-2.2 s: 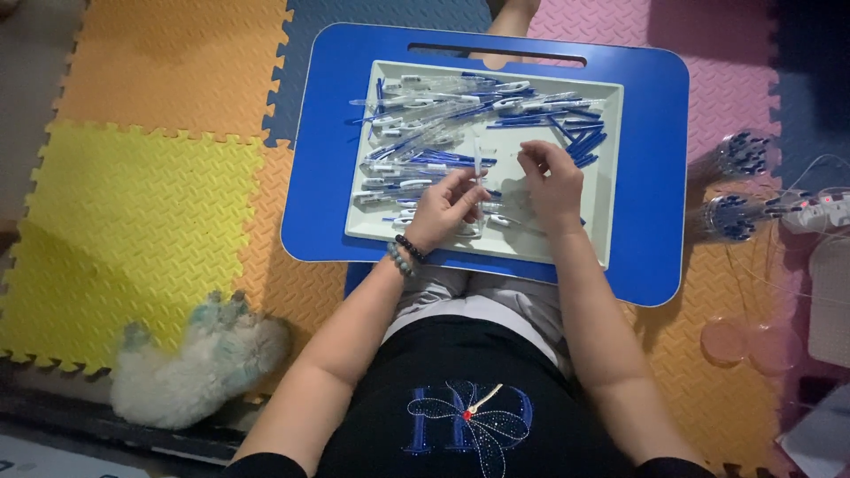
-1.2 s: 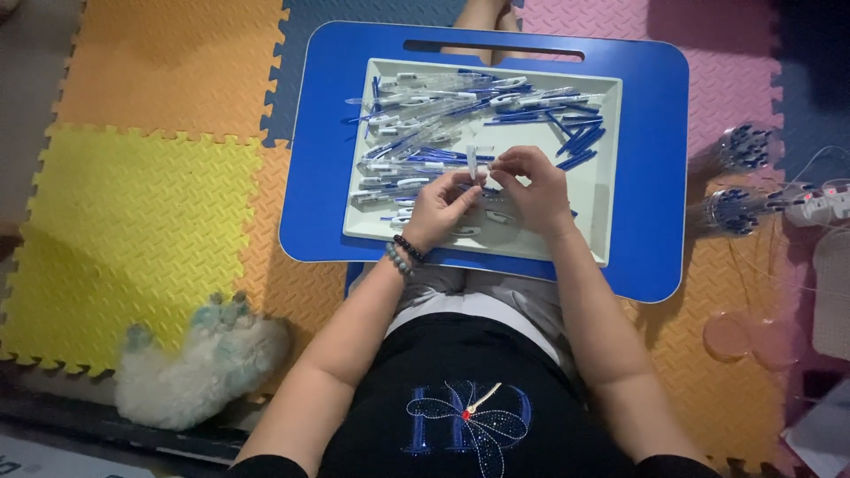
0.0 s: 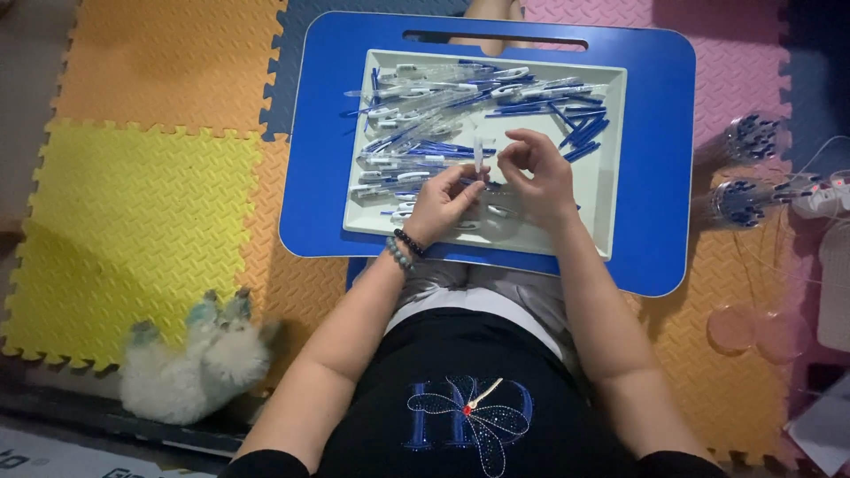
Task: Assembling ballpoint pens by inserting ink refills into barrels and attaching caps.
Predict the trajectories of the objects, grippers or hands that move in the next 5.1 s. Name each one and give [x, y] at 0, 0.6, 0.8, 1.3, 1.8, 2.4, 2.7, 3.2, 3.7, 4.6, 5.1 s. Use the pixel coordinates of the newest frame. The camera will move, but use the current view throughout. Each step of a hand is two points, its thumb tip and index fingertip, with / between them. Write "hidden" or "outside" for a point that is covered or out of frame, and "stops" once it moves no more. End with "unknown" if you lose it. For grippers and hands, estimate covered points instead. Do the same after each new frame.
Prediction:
thin blue ink refill: hidden hidden hidden hidden hidden [531, 106] [531, 102] [528, 96] [499, 147] hidden hidden
right hand: [500, 162]/[510, 135] [505, 135]/[514, 122] [505, 138]/[512, 126] [488, 157]/[494, 150] [473, 159]/[471, 150] [521, 134]/[531, 87] [518, 128]/[552, 54] [523, 96]/[560, 44] [499, 127]/[512, 88] [557, 182]/[553, 170] [536, 177]/[528, 152]

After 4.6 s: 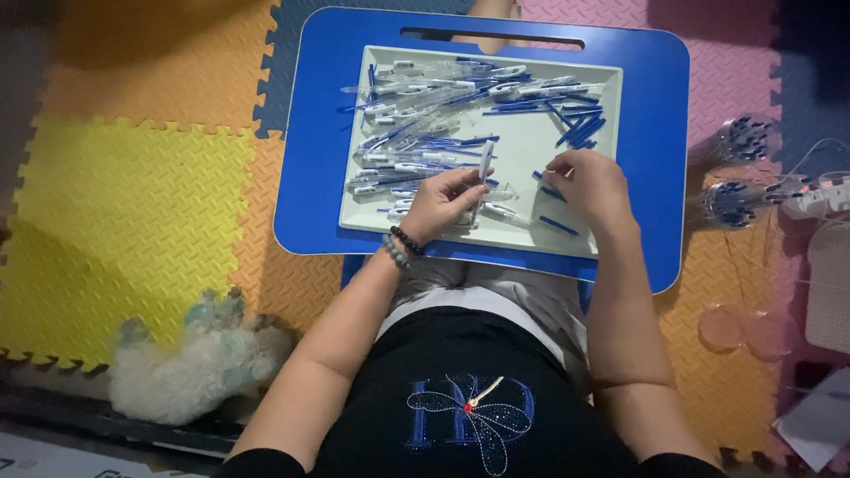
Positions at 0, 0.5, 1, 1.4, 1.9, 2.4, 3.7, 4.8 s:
short blue pen plunger: [547, 181] [535, 170] [501, 170] [516, 147] [517, 128] [507, 131] [495, 139] hidden
right hand: [555, 183]/[551, 171] [534, 178]/[527, 152] [486, 185]/[495, 158] [514, 139]/[522, 120] [521, 117]/[529, 101] [504, 122]/[513, 105] [502, 125]/[492, 109] [498, 135]/[505, 120]

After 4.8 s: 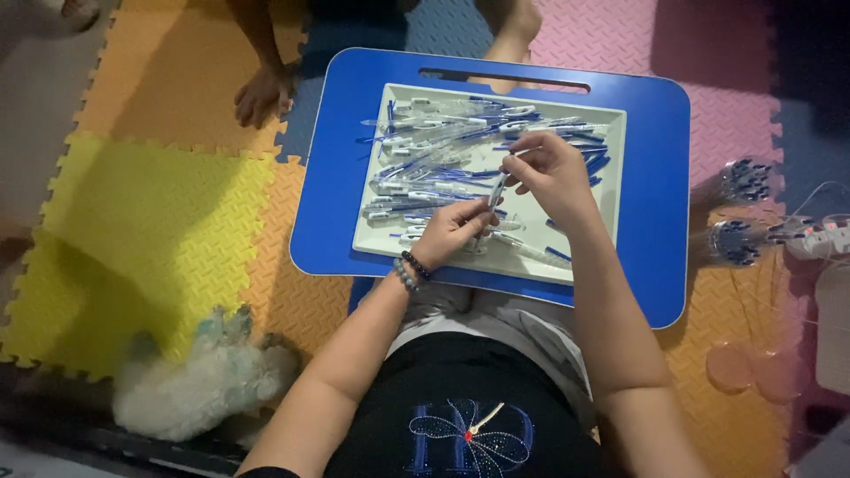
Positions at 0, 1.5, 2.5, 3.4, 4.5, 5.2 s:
clear pen barrel with white clip: [495, 199] [499, 190] [497, 196] [497, 191] [638, 194] [631, 188]
left hand: [491, 220]/[497, 204] [489, 220]/[496, 190] [487, 220]/[495, 190] [487, 216]/[495, 187] [486, 217]/[496, 191] [481, 207]/[485, 176]
right hand: [507, 159]/[513, 145] [516, 160]/[517, 157] [509, 165]/[523, 174] [510, 153]/[519, 166] [647, 148]/[650, 141] [521, 203]/[516, 198]

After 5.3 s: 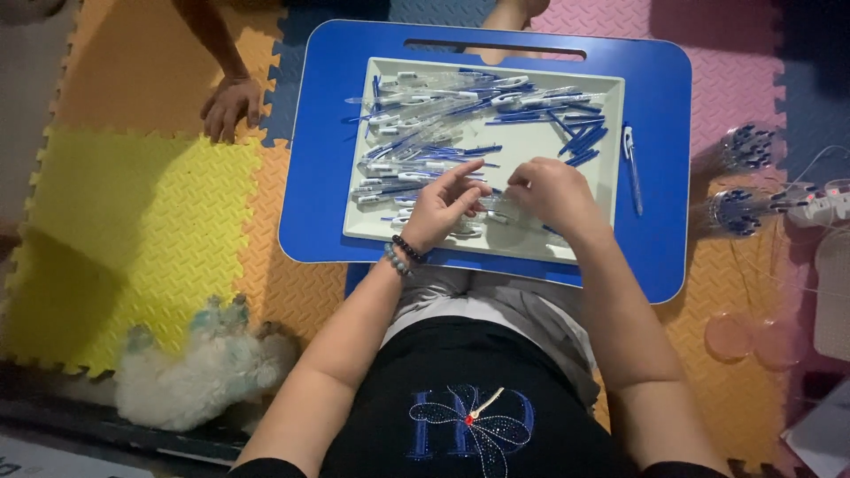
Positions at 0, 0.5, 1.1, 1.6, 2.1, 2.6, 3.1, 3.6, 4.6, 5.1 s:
clear pen barrel with white clip: hidden [511, 206] [486, 181] [485, 172] [495, 173] [499, 174] [492, 176] [464, 158] [489, 165] [491, 165]
thin blue ink refill: hidden hidden hidden hidden hidden hidden hidden [499, 160] [541, 92] [525, 91]
left hand: [476, 191]/[481, 160] [480, 190]/[484, 164] [488, 195]/[490, 173] [487, 198]/[494, 175] [493, 208]/[499, 180] [494, 209]/[499, 179] [493, 206]/[500, 178] [471, 178]/[475, 156] [487, 197]/[492, 167] [488, 198]/[493, 169]
right hand: [516, 193]/[516, 187] [509, 208]/[509, 196] [508, 201]/[510, 193] [514, 132]/[524, 126] [509, 126]/[519, 123] [507, 125]/[516, 123] [498, 141]/[506, 142] [496, 158]/[497, 155] [526, 115]/[579, 39] [515, 115]/[551, 41]

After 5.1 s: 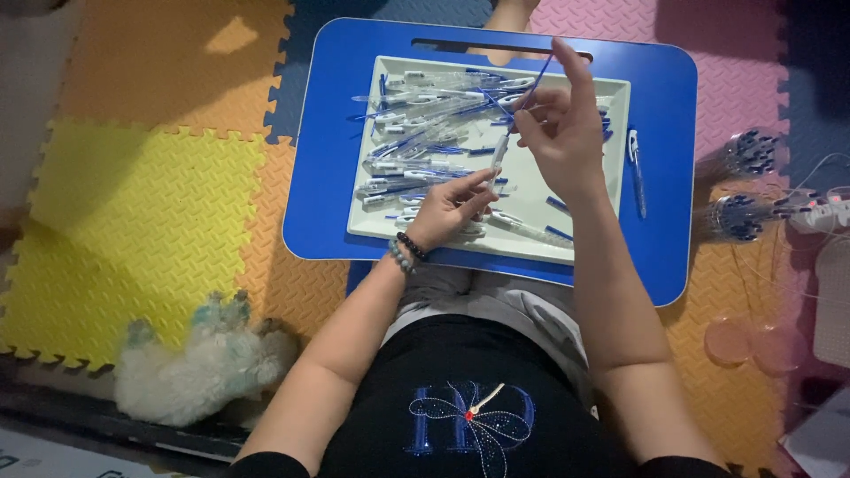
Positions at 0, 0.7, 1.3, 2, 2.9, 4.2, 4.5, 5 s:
short blue pen plunger: [560, 206] [560, 206] [560, 208] [516, 190] [537, 137] [522, 132] [521, 131] [521, 140]
left hand: [491, 200]/[496, 171] [487, 197]/[490, 168] [487, 197]/[489, 168] [487, 203]/[488, 187] [487, 202]/[495, 186] stops
right hand: [520, 117]/[557, 45] [520, 118]/[516, 110] [559, 217]/[561, 206] [498, 199]/[503, 186] [530, 137]/[539, 115] [531, 127]/[520, 107] [529, 125]/[518, 105] [526, 126]/[526, 110]

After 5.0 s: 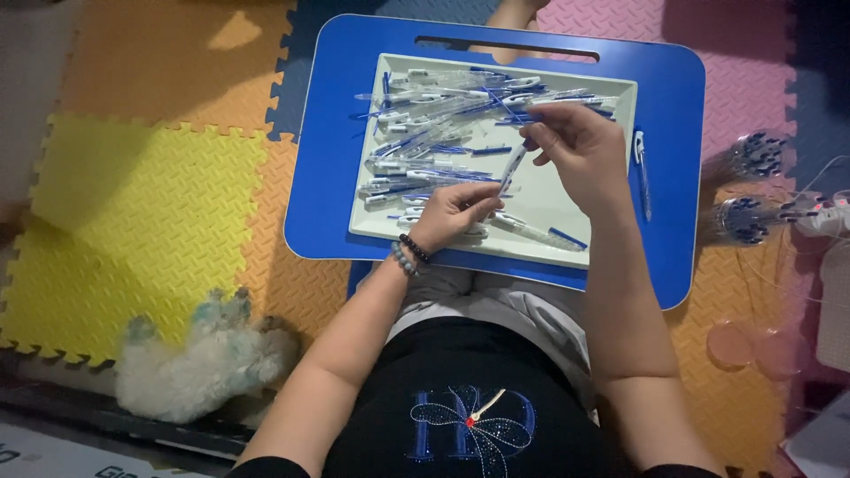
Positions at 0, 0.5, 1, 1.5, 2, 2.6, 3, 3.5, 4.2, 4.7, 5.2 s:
clear pen barrel with white clip: [506, 178] [508, 179] [507, 179] [509, 173] [508, 177] [507, 175] [508, 177] [627, 166] [630, 177] [633, 186] [633, 186]
clear pen barrel with white clip: [531, 231] [531, 231] [531, 231] [531, 231] [531, 231] [531, 231] [531, 231] [531, 231] [531, 231] [528, 228] [502, 184]
right hand: [532, 127]/[532, 110] [529, 130]/[537, 120] [523, 135]/[539, 120] [528, 134]/[535, 121] [527, 138]/[535, 134] [528, 135]/[531, 137] [533, 131]/[536, 139] [629, 117]/[646, 101] [571, 145]/[575, 138] [529, 239]/[532, 227] [504, 181]/[509, 175]

